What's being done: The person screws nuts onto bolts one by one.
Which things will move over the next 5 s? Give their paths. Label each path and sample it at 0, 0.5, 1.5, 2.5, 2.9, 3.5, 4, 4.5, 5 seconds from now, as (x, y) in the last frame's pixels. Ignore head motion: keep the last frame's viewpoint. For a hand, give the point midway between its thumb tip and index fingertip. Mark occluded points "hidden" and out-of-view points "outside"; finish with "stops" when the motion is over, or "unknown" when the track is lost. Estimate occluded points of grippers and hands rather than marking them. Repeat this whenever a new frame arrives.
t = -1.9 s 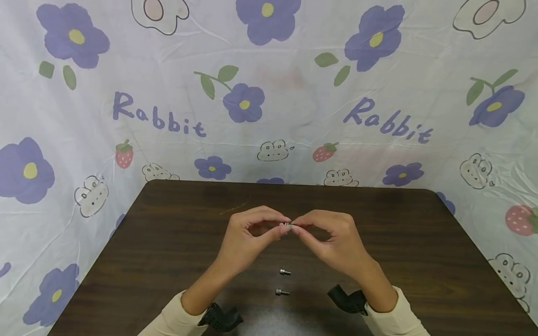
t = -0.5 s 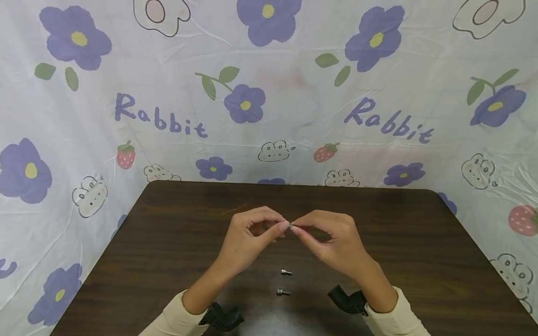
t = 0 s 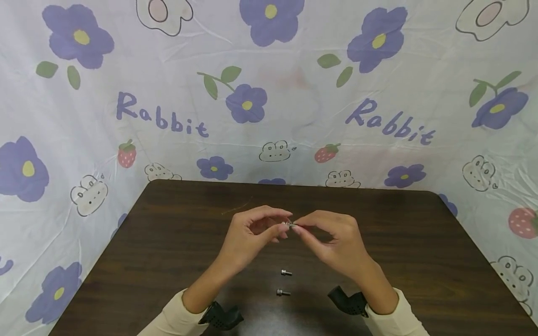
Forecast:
left hand: (290, 217) (291, 221) (286, 218) (290, 220) (291, 220) (283, 208) (291, 220) (290, 221) (287, 210)

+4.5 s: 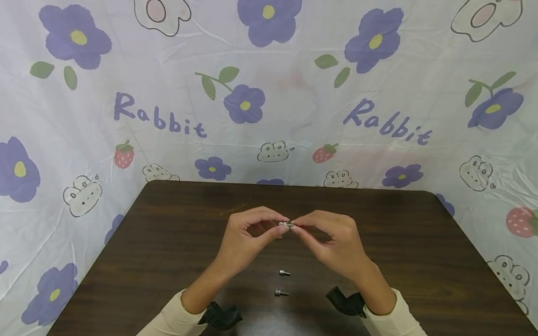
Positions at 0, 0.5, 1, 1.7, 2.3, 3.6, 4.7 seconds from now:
silver bolt with nut: (285, 224) (286, 224) (286, 224) (286, 225) (286, 223) (281, 238) (283, 261)
left hand: (288, 220) (285, 209) (289, 219) (287, 218) (289, 216) (285, 232) (284, 253)
right hand: (294, 223) (294, 223) (295, 223) (294, 224) (295, 223) (290, 235) (291, 254)

